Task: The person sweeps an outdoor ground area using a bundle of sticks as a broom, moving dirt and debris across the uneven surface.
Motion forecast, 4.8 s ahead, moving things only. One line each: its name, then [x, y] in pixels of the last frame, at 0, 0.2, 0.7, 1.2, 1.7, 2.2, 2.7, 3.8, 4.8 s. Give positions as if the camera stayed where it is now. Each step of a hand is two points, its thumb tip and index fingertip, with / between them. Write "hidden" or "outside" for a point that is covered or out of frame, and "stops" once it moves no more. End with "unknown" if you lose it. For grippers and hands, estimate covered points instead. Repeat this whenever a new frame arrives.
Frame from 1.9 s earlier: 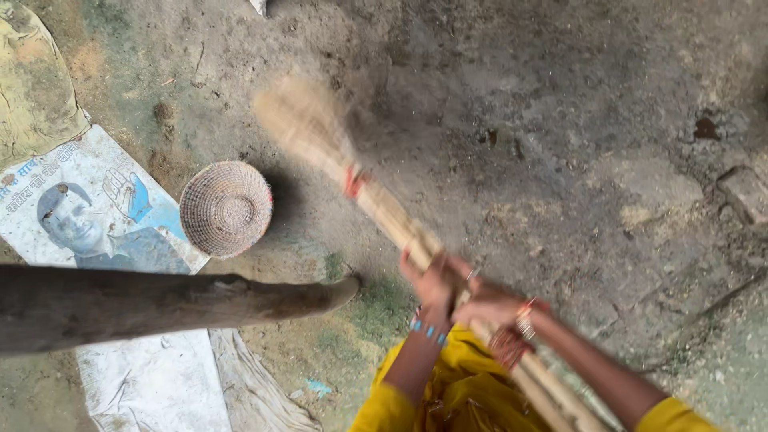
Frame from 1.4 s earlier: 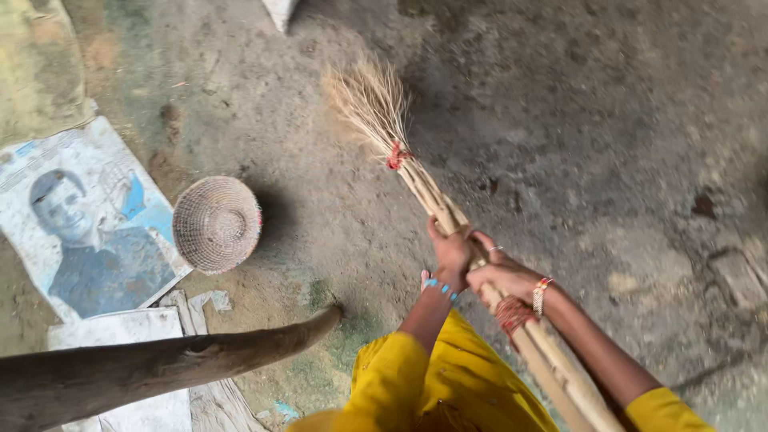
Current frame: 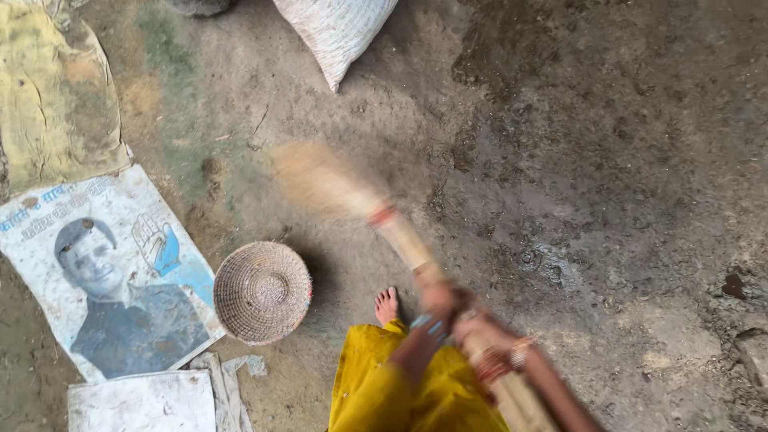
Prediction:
stick broom tied with red cloth: [422, 264] [491, 221] [432, 215] [313, 262] [330, 282] [344, 308] [378, 220] [307, 247] [217, 160]
left hand: [445, 275]/[417, 264] [519, 245]/[487, 229] [462, 225]/[424, 216] [332, 256]/[305, 270] [375, 285]/[348, 291] [397, 301]/[363, 320] [411, 210]/[377, 229] [334, 240]/[315, 255] [254, 163]/[238, 173]
right hand: [457, 336]/[458, 336] [518, 296]/[526, 261] [484, 281]/[470, 230] [367, 298]/[338, 262] [380, 319]/[365, 289] [445, 339]/[408, 299] [453, 253]/[421, 211] [375, 266]/[349, 239] [219, 189]/[229, 157]

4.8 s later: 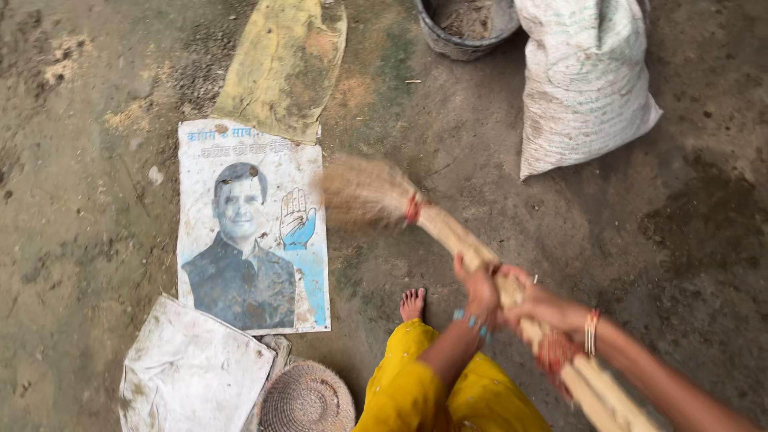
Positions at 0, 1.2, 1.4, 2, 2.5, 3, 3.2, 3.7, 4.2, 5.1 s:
stick broom tied with red cloth: [470, 252] [522, 306] [496, 260] [470, 291] [304, 183] [357, 272] [345, 293] [269, 115] [359, 230] [256, 110]
left hand: [489, 263]/[458, 253] [542, 331]/[517, 294] [516, 275]/[492, 248] [467, 358]/[471, 322] [305, 196]/[309, 197] [340, 271]/[348, 256] [325, 269]/[334, 256] [278, 140]/[283, 128] [328, 222]/[341, 210] [268, 121]/[279, 111]
right hand: [502, 317]/[499, 271] [532, 413]/[537, 364] [506, 346]/[513, 305] [404, 389]/[423, 379] [269, 240]/[268, 247] [284, 345]/[278, 343] [276, 354]/[254, 360] [212, 153]/[216, 159] [276, 264]/[269, 269] [197, 137]/[243, 135]

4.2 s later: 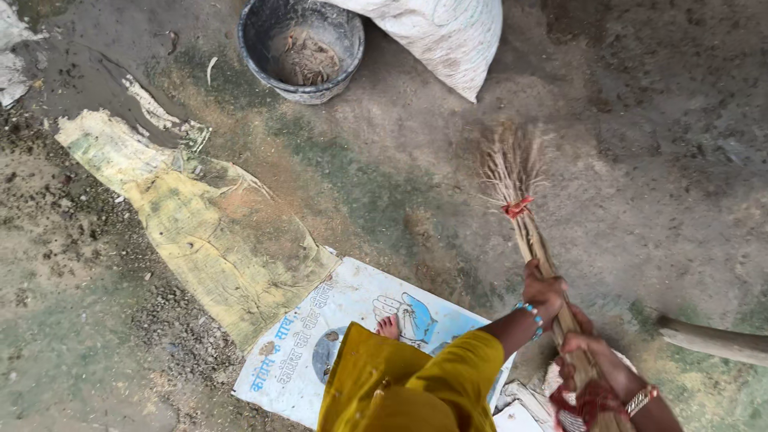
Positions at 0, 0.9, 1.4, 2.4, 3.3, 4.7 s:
stick broom tied with red cloth: [536, 254] [367, 293] [281, 410] outside outside outside
left hand: [489, 283]/[477, 266] [373, 289]/[362, 274] [294, 406]/[292, 398] outside/[206, 431] outside outside
right hand: [564, 344]/[561, 355] [393, 366]/[393, 319] outside outside outside outside

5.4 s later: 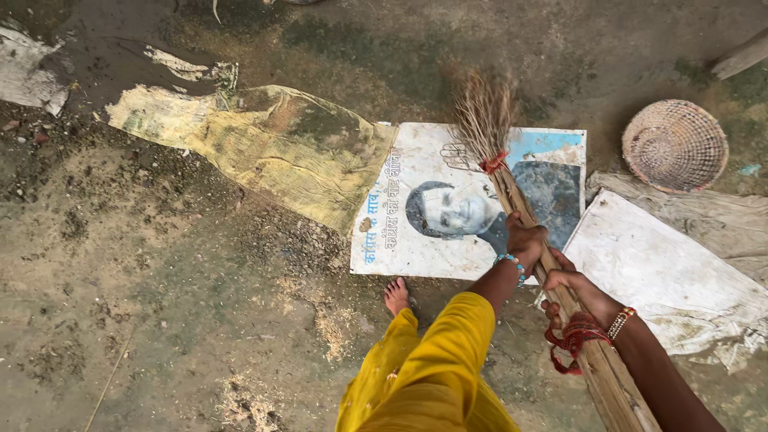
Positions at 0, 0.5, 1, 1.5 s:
stick broom tied with red cloth: [523, 218] [328, 249] [402, 174] [353, 175]
left hand: [540, 231]/[514, 214] [343, 256]/[325, 252] [417, 178]/[393, 169] [372, 187]/[351, 188]
right hand: [543, 286]/[537, 268] [355, 303]/[355, 274] [415, 228]/[422, 191] [373, 209]/[369, 194]

